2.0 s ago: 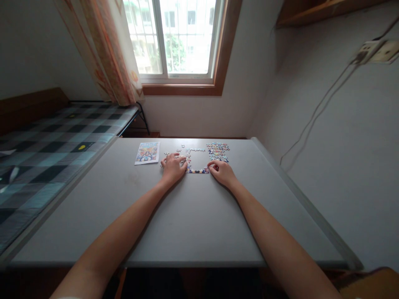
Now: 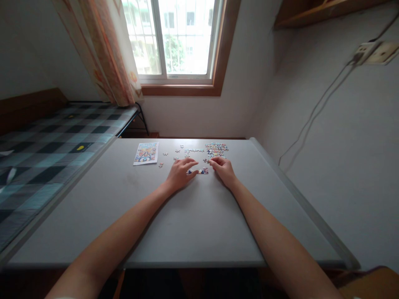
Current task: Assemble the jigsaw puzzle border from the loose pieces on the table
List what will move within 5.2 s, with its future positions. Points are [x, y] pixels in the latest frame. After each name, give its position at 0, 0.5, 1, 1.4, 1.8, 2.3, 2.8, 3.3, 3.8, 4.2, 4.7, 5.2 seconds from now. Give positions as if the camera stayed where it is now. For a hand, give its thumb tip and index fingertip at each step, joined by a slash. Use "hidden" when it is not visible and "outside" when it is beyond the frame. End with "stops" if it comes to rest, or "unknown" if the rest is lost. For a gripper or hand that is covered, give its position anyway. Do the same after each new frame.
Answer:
small jigsaw edge piece: [205, 161] [207, 163] [206, 163] [205, 164] [203, 165] [200, 168] stops
right hand: [209, 161]/[209, 163] [209, 161]/[210, 162] [208, 162]/[207, 160] [208, 163]/[207, 161] [206, 165]/[205, 163] [203, 167]/[201, 166] [203, 168]/[200, 166] [203, 166]/[201, 165] [201, 169]/[201, 167] stops

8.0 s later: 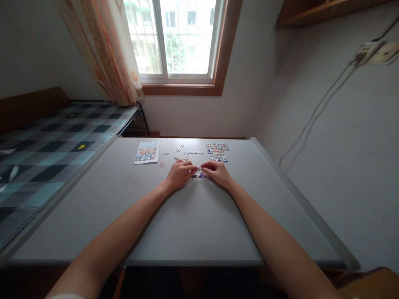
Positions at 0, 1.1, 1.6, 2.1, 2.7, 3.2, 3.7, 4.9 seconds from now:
left hand: [197, 170]/[197, 172] [198, 171]/[198, 169] [201, 181]/[206, 177] [200, 181]/[206, 178] [200, 181]/[207, 177] [202, 177]/[205, 172] [202, 177]/[205, 174] [192, 166]/[194, 160]
right hand: [201, 169]/[200, 168] [205, 167]/[203, 167] [206, 168]/[203, 169] [205, 168]/[203, 169] [205, 169]/[203, 169] [205, 168]/[203, 169] [205, 169]/[203, 170] [211, 165]/[208, 165]

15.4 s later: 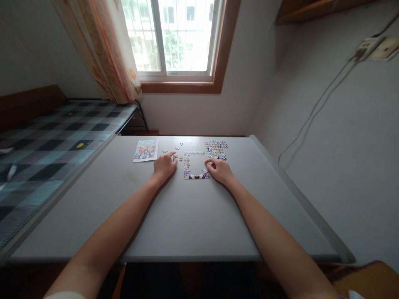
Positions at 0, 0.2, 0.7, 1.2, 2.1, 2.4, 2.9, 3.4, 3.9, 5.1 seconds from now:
left hand: [175, 159]/[176, 153] [176, 159]/[176, 153] [177, 161]/[178, 158] [178, 160]/[179, 157] [182, 163]/[183, 161] [183, 164]/[183, 161] [183, 163]/[183, 161] [182, 162]/[181, 159] stops

